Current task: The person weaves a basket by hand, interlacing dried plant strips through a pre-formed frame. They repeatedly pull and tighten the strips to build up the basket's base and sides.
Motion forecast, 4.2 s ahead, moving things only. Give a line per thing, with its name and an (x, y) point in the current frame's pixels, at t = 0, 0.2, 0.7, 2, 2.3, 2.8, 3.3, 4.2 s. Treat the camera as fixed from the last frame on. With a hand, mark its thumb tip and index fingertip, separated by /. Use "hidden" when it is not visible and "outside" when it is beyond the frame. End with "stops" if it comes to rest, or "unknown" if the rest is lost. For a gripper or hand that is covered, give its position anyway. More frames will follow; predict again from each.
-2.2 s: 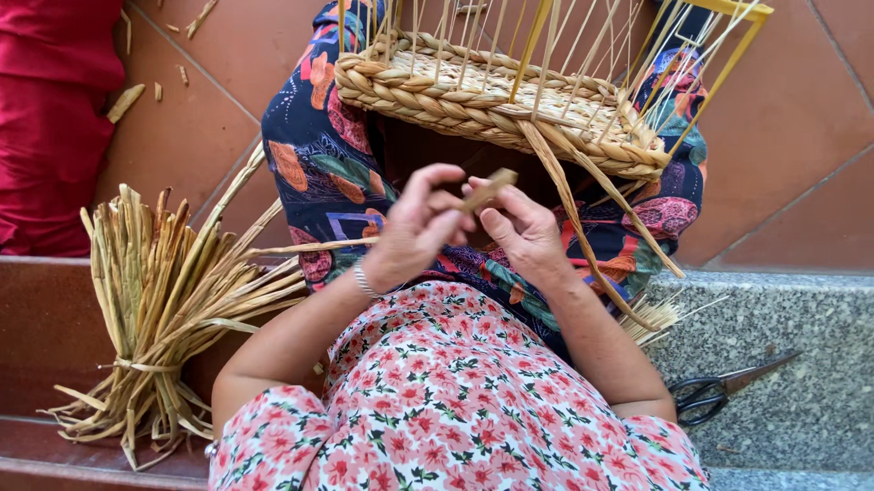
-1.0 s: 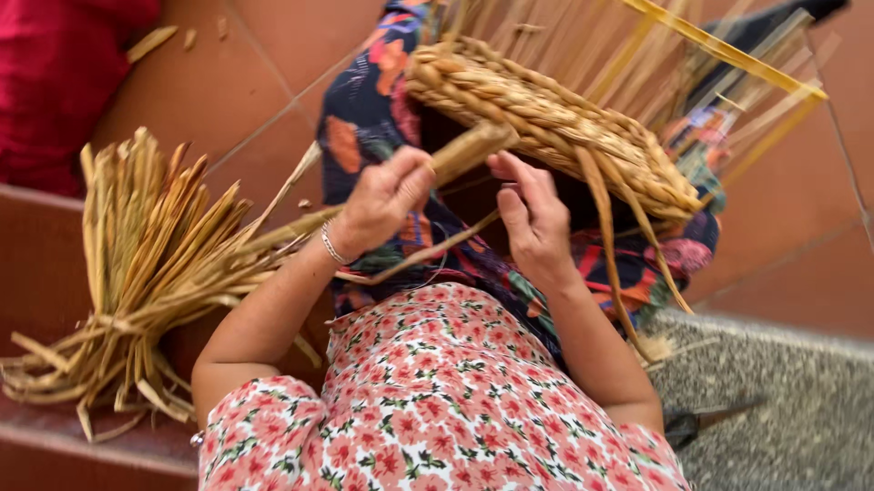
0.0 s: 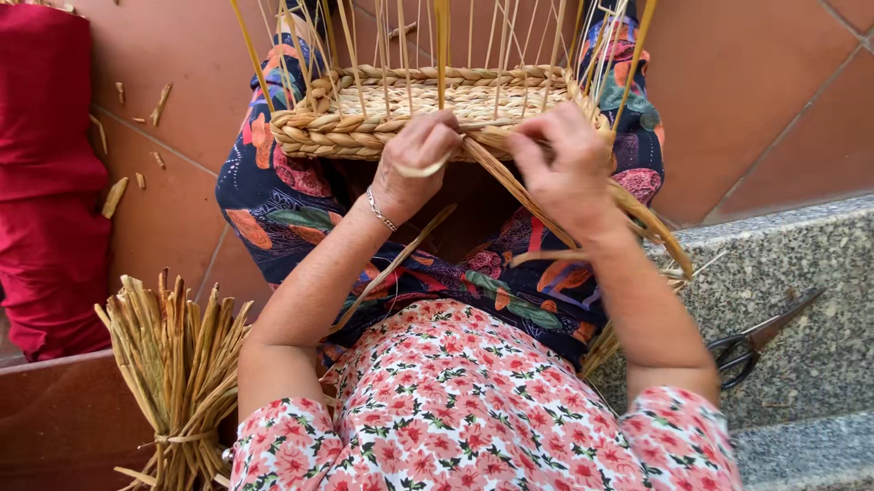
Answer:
dried plant strip: (621, 202) (608, 185) (639, 163) (632, 193) (640, 192) (693, 180) (726, 120) (678, 209)
left hand: (456, 138)/(451, 135) (458, 157)/(451, 152) (461, 109)/(458, 75) (487, 140)/(484, 133) (487, 110)/(479, 93) (494, 118)/(513, 99) (507, 142)/(503, 130) (504, 109)/(502, 85)
right hand: (517, 133)/(527, 133) (483, 135)/(497, 130) (510, 157)/(523, 142) (526, 130)/(562, 131) (528, 139)/(557, 149) (575, 157)/(594, 148) (571, 106)/(583, 105) (551, 154)/(582, 151)

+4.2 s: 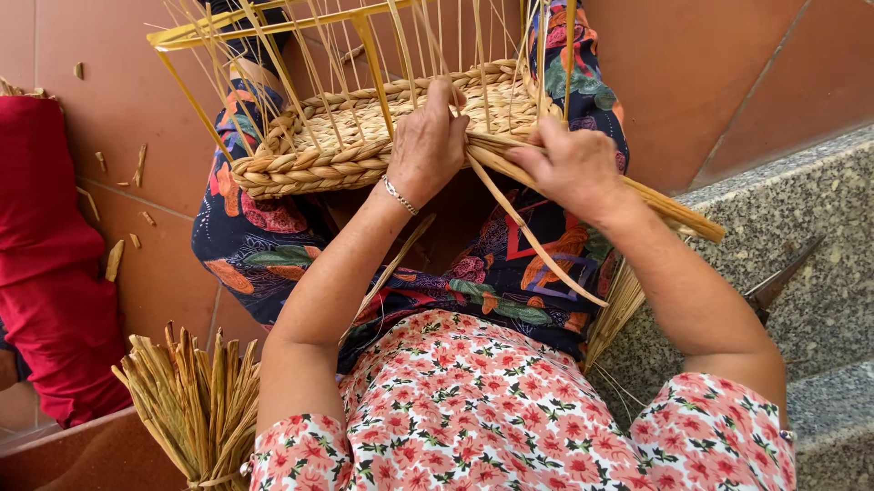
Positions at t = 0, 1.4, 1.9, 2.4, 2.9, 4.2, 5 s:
woven basket with yellow frame: (393, 116) (381, 118) (395, 113) (382, 114) (352, 147) (370, 136) (380, 126)
dried plant strip: (628, 191) (599, 175) (623, 172) (625, 179) (510, 127) (530, 142) (575, 139)
left hand: (459, 119)/(451, 98) (501, 165)/(475, 148) (483, 161)/(475, 157) (478, 109)/(465, 66) (478, 148)/(476, 115) (506, 175)/(501, 162) (492, 118)/(485, 91)
right hand: (511, 155)/(541, 147) (532, 136)/(536, 132) (493, 124)/(528, 113) (516, 153)/(533, 126) (513, 159)/(522, 131) (537, 135)/(556, 132) (531, 160)/(557, 137)

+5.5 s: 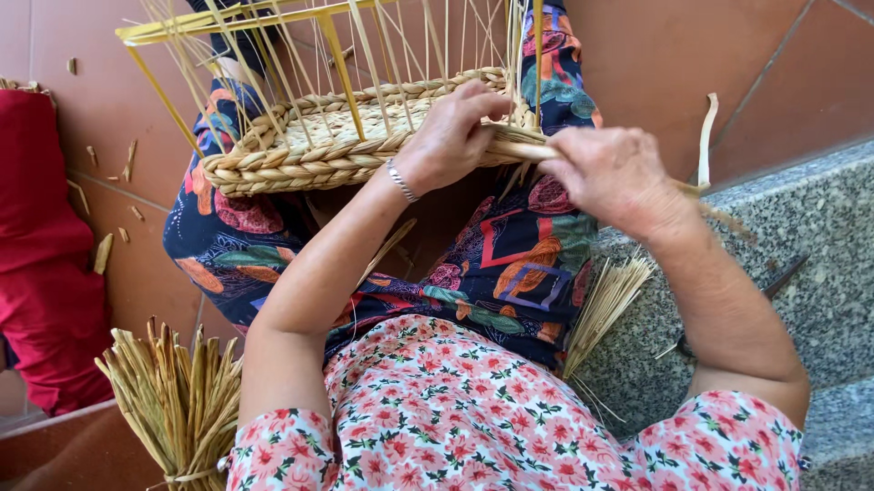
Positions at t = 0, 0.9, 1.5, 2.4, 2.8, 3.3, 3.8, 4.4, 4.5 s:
dried plant strip: (574, 157) (556, 166) (560, 173) (535, 59) (596, 25) outside (520, 37) (517, 19) (523, 31)
left hand: (492, 130)/(508, 104) (496, 152)/(494, 144) (502, 119)/(493, 79) (509, 116)/(503, 100) (515, 113)/(502, 103) (523, 95)/(498, 61) (540, 125)/(528, 127) (518, 121)/(514, 106) (519, 123)/(511, 103)
right hand: (547, 157)/(556, 147) (512, 122)/(552, 113) (551, 186)/(575, 160) (523, 109)/(534, 108) (521, 116)/(527, 114) (526, 58)/(533, 45) (541, 37)/(524, 34) (552, 66)/(551, 73) (559, 80)/(562, 76)

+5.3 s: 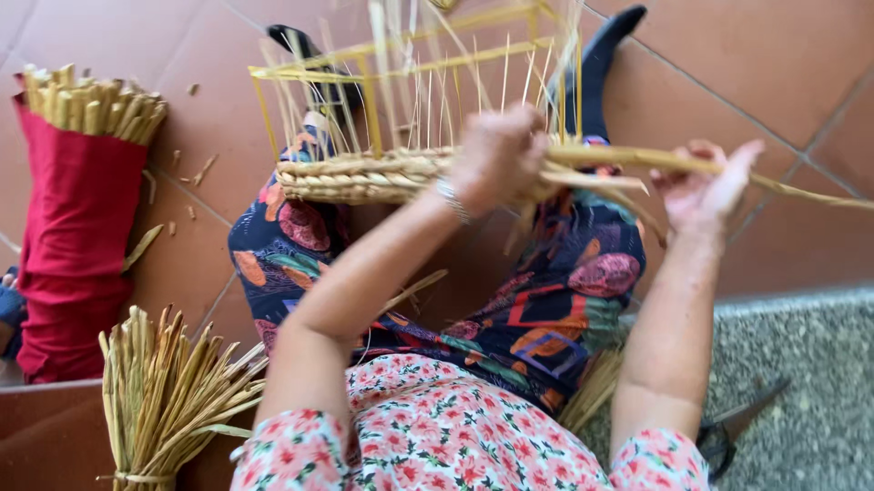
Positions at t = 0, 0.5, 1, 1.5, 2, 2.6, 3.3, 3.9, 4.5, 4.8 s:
woven basket with yellow frame: (417, 150) (458, 148) (447, 161) (440, 162) (434, 157) (440, 153) (442, 152) (448, 153) stops
dried plant strip: (669, 161) (569, 199) (494, 210) (490, 213) (472, 221) hidden hidden hidden hidden hidden
left hand: (541, 132)/(536, 132) (358, 169)/(357, 165) (379, 190)/(377, 185) (382, 192)/(382, 197) (373, 205)/(362, 171) (409, 204)/(404, 192) (422, 194)/(409, 153) (407, 212)/(407, 172) (394, 207)/(383, 205) (403, 191)/(387, 168)
right hand: (760, 150)/(695, 149) (601, 168)/(583, 167) (487, 218)/(459, 238) (390, 222)/(388, 205) (427, 212)/(423, 195) (394, 185)/(386, 166) (404, 199)/(406, 189) (429, 201)/(444, 208) (419, 204)/(449, 208) (445, 213)/(467, 217)

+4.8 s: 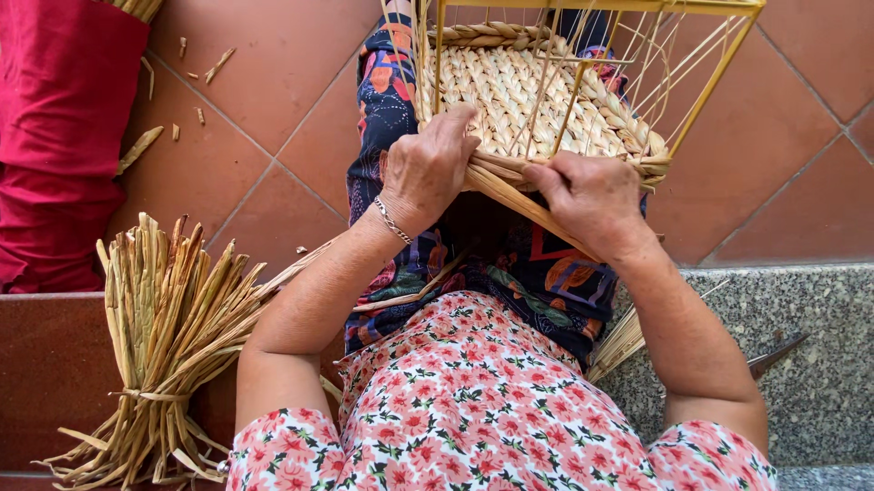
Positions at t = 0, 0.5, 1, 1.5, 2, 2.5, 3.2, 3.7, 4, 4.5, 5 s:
woven basket with yellow frame: (539, 102) (535, 105) (515, 107) (540, 115) (544, 111) (549, 105) (553, 96) (544, 100) (551, 98) (522, 95) (544, 97)
dried plant strip: (280, 280) (280, 280) (246, 259) (358, 254) (704, 258) (585, 171) (598, 186) (612, 180) (671, 168) (625, 147) (664, 172)
left hand: (476, 138)/(466, 109) (348, 182)/(335, 155) (263, 242)/(263, 238) (344, 278)/(350, 262) (425, 198)/(425, 166) (466, 177)/(470, 162) (484, 149)/(479, 106) (512, 131)/(498, 132) (488, 163)/(508, 140) (503, 162)/(500, 139) (497, 169)/(481, 167)
right hand: (526, 170)/(544, 176) (503, 193)/(509, 161) (500, 193)/(502, 158) (450, 231)/(444, 195) outside (532, 169)/(542, 160) (510, 190)/(521, 165) (528, 201)/(539, 179) (554, 169)/(570, 152) (566, 140)/(567, 138) (517, 161)/(556, 162)

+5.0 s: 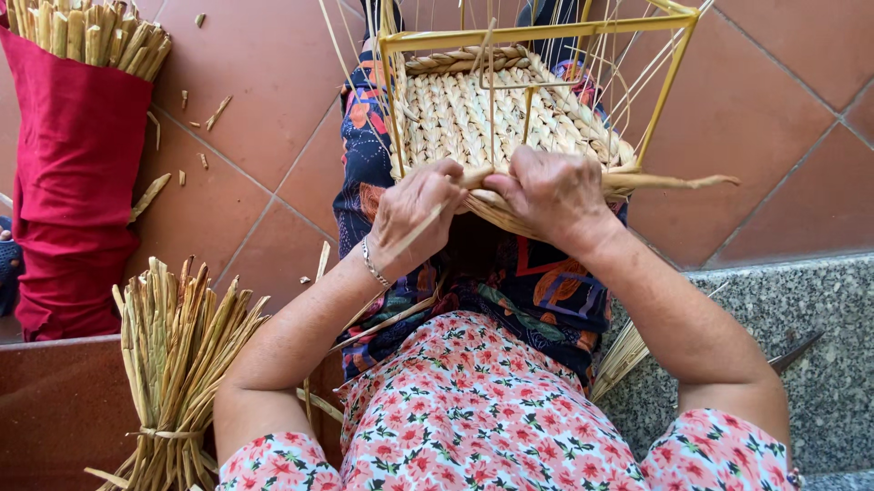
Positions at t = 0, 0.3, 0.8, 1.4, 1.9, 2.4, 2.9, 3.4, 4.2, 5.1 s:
dried plant strip: (587, 184) (602, 227) (603, 209) (678, 154) (676, 133) (588, 202) (618, 184) (548, 57) (482, 110) (575, 134)
left hand: (465, 191)/(449, 190) (478, 159)/(460, 135) (473, 173)/(486, 149) (489, 197)/(481, 183) (486, 202)/(485, 180) (492, 159)/(482, 151) (485, 163)/(499, 136) (485, 160)/(486, 139) (516, 161)/(497, 167) (519, 138)/(499, 139)
right hand: (487, 181)/(525, 179) (511, 187)/(536, 178) (541, 213)/(542, 188) (543, 171)/(545, 167) (513, 184)/(535, 157) (520, 182)/(547, 186) (577, 185)/(589, 163) (513, 143)/(507, 121) (554, 170)/(556, 141) (634, 164)/(618, 170)

